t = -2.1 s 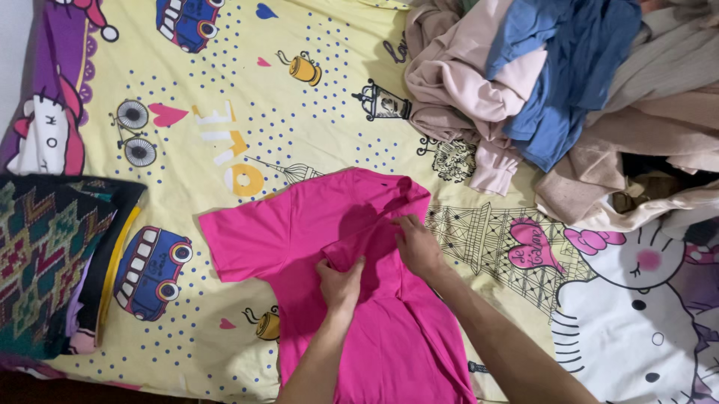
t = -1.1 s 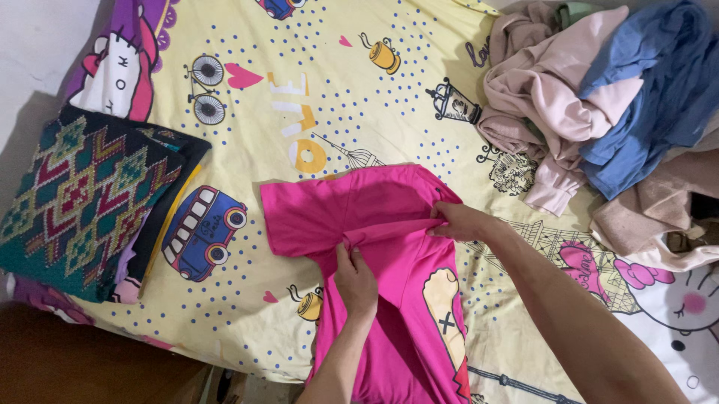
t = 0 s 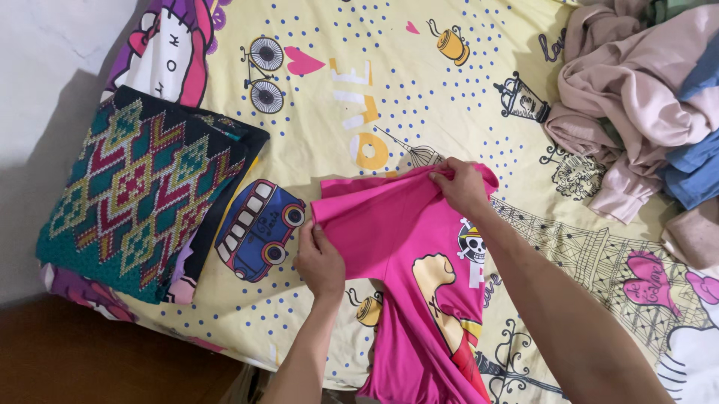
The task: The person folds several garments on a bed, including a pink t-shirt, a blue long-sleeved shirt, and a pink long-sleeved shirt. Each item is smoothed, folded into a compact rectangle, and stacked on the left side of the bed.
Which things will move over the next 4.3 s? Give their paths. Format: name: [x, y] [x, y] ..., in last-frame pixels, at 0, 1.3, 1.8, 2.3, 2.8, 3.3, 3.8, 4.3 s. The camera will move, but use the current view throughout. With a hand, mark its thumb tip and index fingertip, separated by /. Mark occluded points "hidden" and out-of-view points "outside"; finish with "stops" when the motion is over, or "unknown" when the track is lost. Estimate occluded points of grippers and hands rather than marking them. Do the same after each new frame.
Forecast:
bright pink printed t-shirt: [418, 269] [428, 292] [430, 310] [429, 314] [427, 312] [429, 321] stops
left hand: [317, 226]/[316, 218] [410, 357]/[407, 350] [415, 376]/[417, 374] [370, 398]/[365, 391] outside outside outside outside
right hand: [433, 176]/[437, 173] outside/[462, 392] outside outside outside outside outside outside

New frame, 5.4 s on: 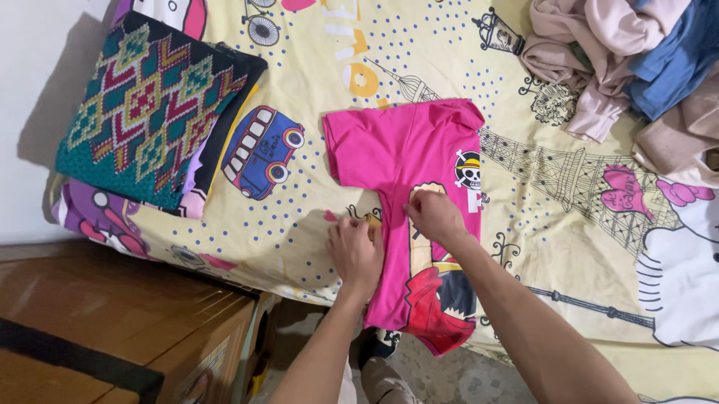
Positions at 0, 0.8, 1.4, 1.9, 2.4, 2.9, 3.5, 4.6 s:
bright pink printed t-shirt: [425, 213] [440, 191] [437, 169] [439, 151] [443, 170] [446, 191] [442, 214] [467, 217]
left hand: [380, 230]/[370, 230] [384, 138]/[376, 130] [399, 91]/[392, 89] [353, 95]/[331, 90] [373, 135]/[352, 105] [459, 181]/[447, 142] [400, 287]/[376, 264] [391, 275]/[401, 272]
right hand: [405, 206]/[414, 206] [466, 158]/[470, 163] [497, 100]/[498, 108] [444, 103]/[457, 89] [391, 168]/[405, 136] [386, 237]/[391, 208] [466, 298]/[489, 289] [538, 312]/[512, 305]

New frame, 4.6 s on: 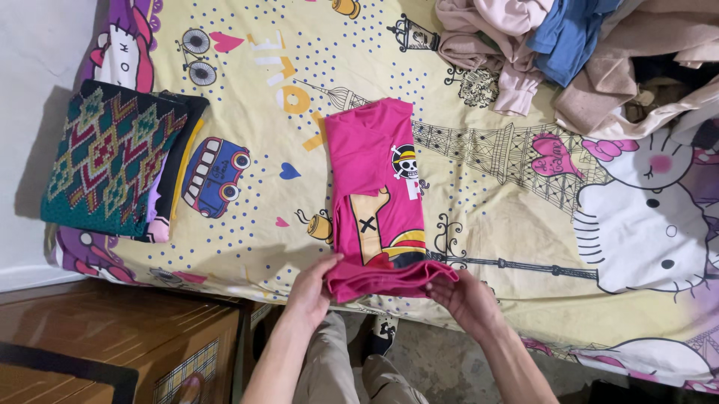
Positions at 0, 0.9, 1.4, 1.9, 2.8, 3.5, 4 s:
bright pink printed t-shirt: [377, 202] [359, 153] [367, 157] [360, 213] [357, 202] [360, 212] [365, 222]
left hand: [328, 264]/[336, 261] [316, 151]/[310, 152] [326, 210]/[326, 215] [312, 259]/[301, 255] [329, 138]/[324, 144] [314, 265]/[303, 251] [319, 289]/[340, 255]
right hand: [455, 274]/[434, 272] [420, 147]/[426, 151] [415, 222]/[411, 228] [404, 283]/[403, 288] [411, 158]/[411, 166] [396, 275]/[414, 271] [384, 309]/[379, 276]

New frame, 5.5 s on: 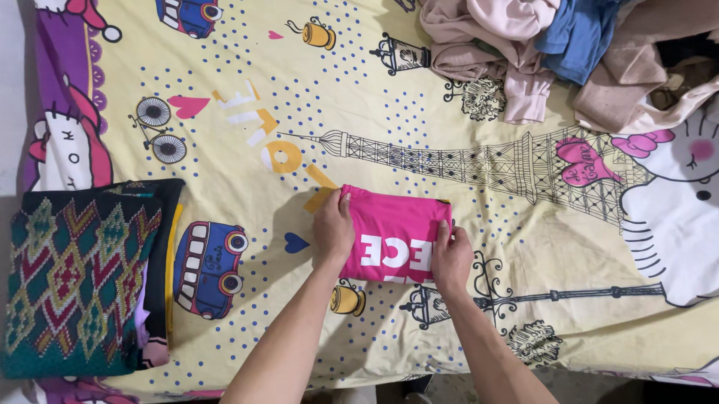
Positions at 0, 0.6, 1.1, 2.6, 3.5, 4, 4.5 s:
bright pink printed t-shirt: [392, 236] [388, 241] [390, 245] [390, 246] [390, 246] [387, 249] [390, 252]
left hand: [345, 193]/[343, 191] [343, 254]/[337, 255] [340, 268]/[326, 265] [342, 192]/[335, 198] [339, 265]/[334, 270] [333, 266]/[330, 272] [406, 260]/[394, 231]
right hand: [442, 220]/[445, 236] [439, 267]/[439, 275] [438, 278]/[447, 283] [448, 219]/[452, 228] [445, 279]/[446, 279] [442, 283]/[440, 291] [386, 268]/[396, 227]

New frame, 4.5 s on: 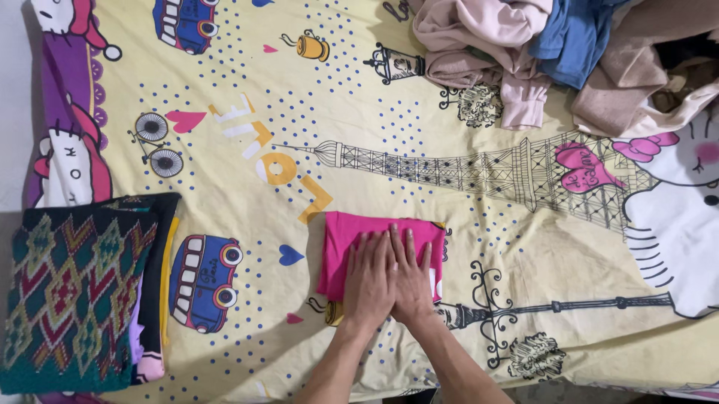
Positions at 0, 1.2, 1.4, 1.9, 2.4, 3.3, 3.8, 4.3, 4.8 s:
bright pink printed t-shirt: [382, 256] [376, 271] [376, 287] [275, 287] [110, 301] [115, 305] [124, 309] [67, 280] [67, 280]
left hand: [396, 263]/[385, 234] [338, 281]/[326, 250] [331, 315]/[317, 279] [224, 392]/[189, 360] [64, 395]/outside [60, 334]/[3, 347] [76, 330]/[26, 344] [203, 335]/[134, 322] [502, 208]/[454, 148]
right hand: [379, 271]/[388, 230] [434, 294]/[451, 244] [446, 306]/[444, 248] [330, 302]/[277, 277] [46, 281]/outside [41, 333]/outside [69, 327]/[30, 299] [239, 329]/[209, 262] [510, 227]/[537, 143]

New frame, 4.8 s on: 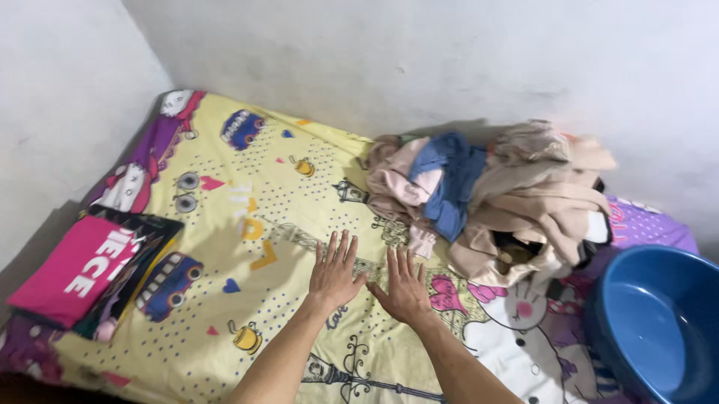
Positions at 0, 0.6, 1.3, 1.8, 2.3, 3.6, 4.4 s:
blue long-sleeved shirt: [452, 180] [452, 180] [463, 161] [452, 189] [440, 286] outside outside
left hand: [368, 274]/[354, 236] [447, 238]/[445, 208] [421, 231]/[411, 211] [422, 232]/[385, 215] [435, 378]/[420, 315] outside outside
right hand: [369, 285]/[394, 247] [464, 234]/[481, 212] [455, 194]/[455, 197] [414, 298]/[407, 295] [428, 306]/[423, 307] outside outside

